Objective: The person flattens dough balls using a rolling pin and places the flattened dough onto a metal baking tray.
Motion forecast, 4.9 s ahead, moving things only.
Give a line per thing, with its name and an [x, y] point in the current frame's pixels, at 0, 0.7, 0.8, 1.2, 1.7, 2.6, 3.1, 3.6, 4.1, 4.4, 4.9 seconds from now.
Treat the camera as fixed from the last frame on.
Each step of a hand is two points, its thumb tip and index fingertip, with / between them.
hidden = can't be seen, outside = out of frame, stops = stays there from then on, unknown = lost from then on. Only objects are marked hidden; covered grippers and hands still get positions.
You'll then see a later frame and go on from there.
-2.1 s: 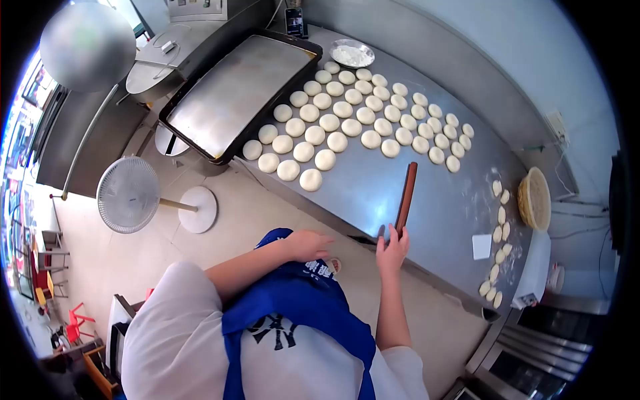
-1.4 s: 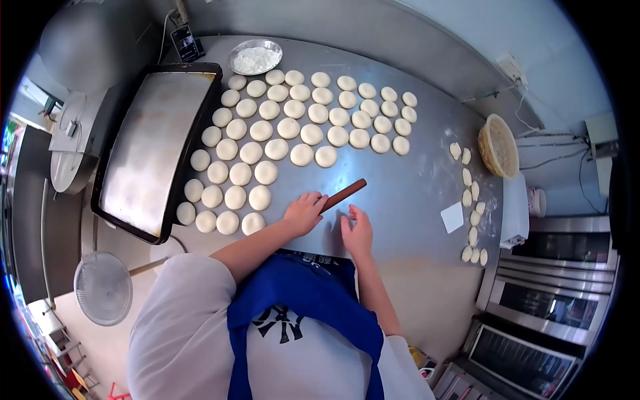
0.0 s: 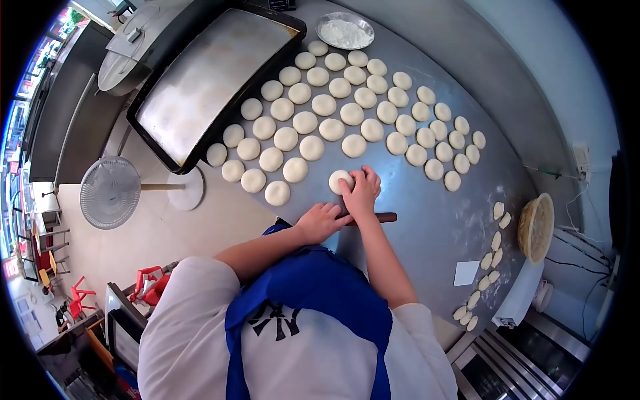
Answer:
brown wooden rolling pin: [356, 219] [361, 193] [360, 193] [351, 185] [349, 186] [380, 216] [372, 249] [366, 224] [362, 223] [370, 196] [354, 238]
white dough ball: [341, 182] hidden hidden hidden hidden [367, 223] [374, 232] [357, 213] [358, 211] [357, 210] [357, 220]
left hand: [334, 226]/[352, 217] [345, 206]/[357, 187] [343, 206]/[354, 187] [335, 203]/[341, 182] [332, 206]/[338, 187] [365, 209]/[377, 188] [373, 234]/[374, 229] [349, 214]/[352, 189] [344, 222]/[352, 190] [360, 176]/[367, 158] [354, 222]/[354, 212]
right hand: [344, 181]/[355, 172] [353, 215]/[357, 216] [352, 218]/[358, 217] [345, 209]/[360, 191] [343, 207]/[362, 185] [388, 208]/[404, 195] [376, 255]/[382, 246] [369, 234]/[376, 221] [364, 229]/[383, 210] [382, 182]/[400, 165] [369, 244]/[375, 234]

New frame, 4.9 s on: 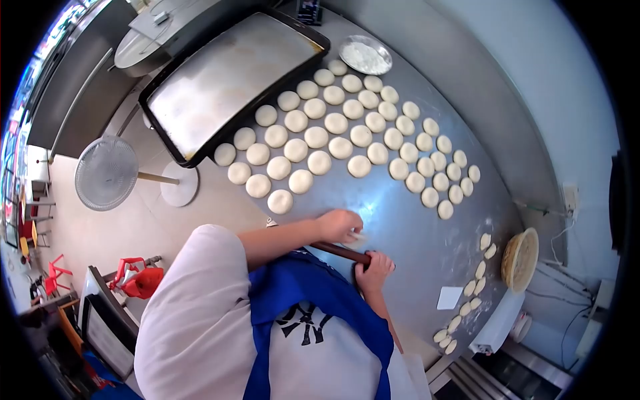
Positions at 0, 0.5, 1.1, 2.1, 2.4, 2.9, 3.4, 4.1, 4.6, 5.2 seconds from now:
brown wooden rolling pin: [348, 254] [354, 242] [357, 239] [355, 215] [355, 199] [351, 199] [345, 197] [359, 230] [353, 235] [354, 256]
white dough ball: [354, 237] [201, 121] [199, 132] stops
white dough ball: [280, 201] [280, 201] [280, 201] [329, 221] hidden hidden hidden [353, 234] [353, 241] [348, 237]
left hand: [351, 238]/[353, 229] [185, 112]/[199, 110] [196, 118]/[189, 112] [331, 228]/[340, 214] [338, 210]/[347, 193] [333, 213]/[340, 196] [325, 214]/[332, 195] [343, 232]/[353, 205] [358, 227]/[367, 216] [362, 228]/[364, 218]
right hand: [362, 261]/[369, 253] [362, 254]/[369, 246] [362, 254]/[371, 247] [326, 218]/[333, 212] [340, 228]/[345, 227] [336, 225]/[351, 208] [334, 216]/[352, 199] [371, 230]/[383, 220] [365, 240]/[381, 224] [369, 265]/[372, 258]

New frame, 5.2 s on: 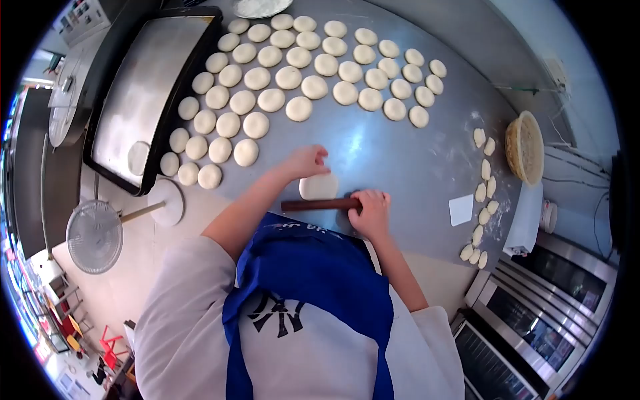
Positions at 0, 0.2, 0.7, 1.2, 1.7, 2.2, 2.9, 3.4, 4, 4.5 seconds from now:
brown wooden rolling pin: [332, 204] [330, 191] [326, 187] [324, 181] [327, 201] [330, 180] [288, 180] [294, 182] [275, 155] [272, 163]
white dough ball: [319, 186] [320, 185] [319, 182] [317, 185] [239, 171] [118, 147] stops
white dough ball: [245, 152] [245, 152] [245, 152] [245, 152] [245, 152] [245, 152] [245, 152] [257, 171] [288, 184] [310, 193]
left hand: [329, 171]/[327, 159] [313, 183]/[308, 151] [304, 189]/[303, 158] [312, 171]/[311, 160] [220, 168]/[216, 169] [107, 141]/[116, 137] [308, 204]/[317, 184] [298, 187]/[299, 171] [280, 162]/[282, 142] [264, 179]/[265, 159]
right hand: [353, 208]/[353, 199] [341, 200]/[344, 184] [332, 193]/[343, 167] [333, 173]/[338, 152] [344, 207]/[345, 196] [338, 200]/[348, 189] [259, 154]/[268, 148] [258, 171]/[254, 157] [293, 188]/[305, 186] [291, 174]/[305, 147]

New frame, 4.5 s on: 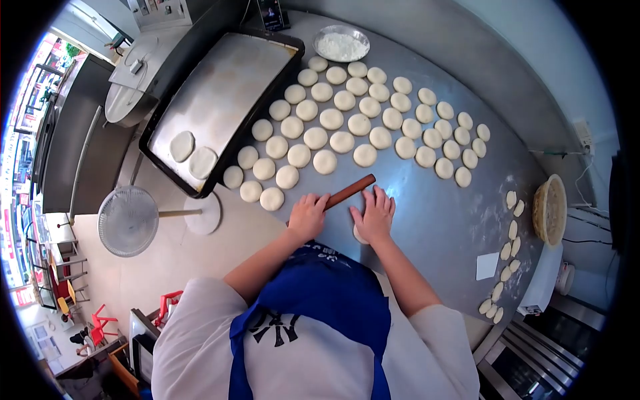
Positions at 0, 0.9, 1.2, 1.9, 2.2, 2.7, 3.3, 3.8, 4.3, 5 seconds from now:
brown wooden rolling pin: [334, 199] [371, 210] [364, 231] [366, 254] [375, 221] [374, 216] [371, 218] [365, 242] [372, 217] [355, 230]
white dough ball: [361, 233] [368, 227] [368, 228] [369, 224] [367, 222] [367, 221] [366, 224] [352, 226] [169, 131] [164, 133]
left hand: [324, 213]/[328, 194] [363, 200]/[365, 173] [350, 235]/[361, 211] [367, 224]/[360, 211] [358, 218]/[359, 192] [359, 212]/[361, 183] [363, 205]/[373, 192] [341, 221]/[337, 215] [159, 124]/[165, 124] [233, 151]/[230, 137]
right hand: [349, 213]/[365, 191] [390, 197]/[403, 189] [375, 240]/[389, 223] [383, 259]/[386, 252] [386, 235]/[390, 226] [386, 216]/[401, 198] [383, 221]/[397, 204] [383, 250]/[387, 241] [377, 237]/[386, 229] [370, 240]/[371, 229]

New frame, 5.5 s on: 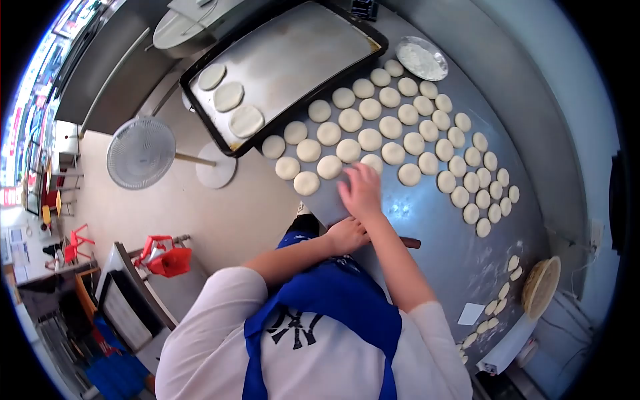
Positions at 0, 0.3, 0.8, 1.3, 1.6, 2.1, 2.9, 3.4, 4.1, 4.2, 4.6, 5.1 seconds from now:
brown wooden rolling pin: [381, 239] [378, 236] [385, 206] [385, 201] [379, 198] [391, 207] [393, 241] [386, 255] [383, 233] [380, 234] [379, 238] [382, 247]
white dough ball: [329, 167] [326, 175] [390, 238] hidden hidden hidden [389, 236] [393, 240] [376, 226] stops
left hand: [364, 243]/[372, 235] [363, 239]/[373, 230] [373, 216]/[381, 200] [373, 211]/[382, 195] [361, 210]/[372, 193] [367, 215]/[377, 203] [376, 239]/[396, 219] [392, 240]/[394, 231] [365, 229]/[376, 201] [362, 230]/[372, 201] [356, 245]/[373, 219] [380, 220]/[382, 210]
right hand: [344, 184]/[350, 172] [325, 180]/[331, 168] [386, 231]/[390, 229] [371, 232]/[383, 222] [373, 219]/[390, 203] [376, 215]/[395, 203] [394, 250]/[410, 239] [386, 266]/[398, 258] [387, 245]/[398, 234] [384, 242]/[402, 227] [383, 252]/[403, 236] [390, 260]/[397, 252]

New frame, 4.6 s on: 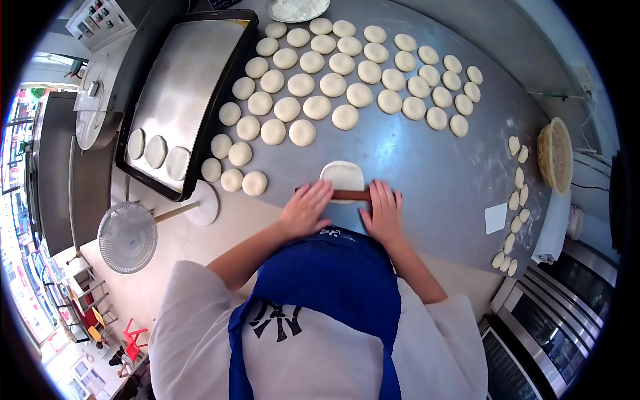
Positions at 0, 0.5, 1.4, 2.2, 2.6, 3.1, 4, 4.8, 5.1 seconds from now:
brown wooden rolling pin: [348, 195] [359, 201] [359, 193] [352, 190] [323, 179] [320, 159] [338, 183] [358, 168] [361, 203]
white dough ball: [343, 181] [344, 181] [193, 116] stops
white dough ball: [255, 183] [255, 183] [255, 183] [253, 183] [298, 180] [318, 184] [352, 192] [359, 186] [363, 185]
left hand: [329, 214]/[330, 181] [339, 177]/[336, 167] [179, 104]/[190, 103] [355, 203]/[360, 189] [322, 188]/[323, 170] [319, 169]/[320, 150] [333, 188]/[339, 168] [358, 161]/[363, 138] [361, 179]/[364, 168]
right hand: [361, 206]/[372, 180] [374, 209]/[376, 198] [373, 217]/[378, 206] [254, 180]/[258, 168] [296, 181]/[295, 166] [339, 182]/[347, 174] [348, 182]/[362, 160] [383, 160]/[396, 143] [370, 216]/[379, 199]

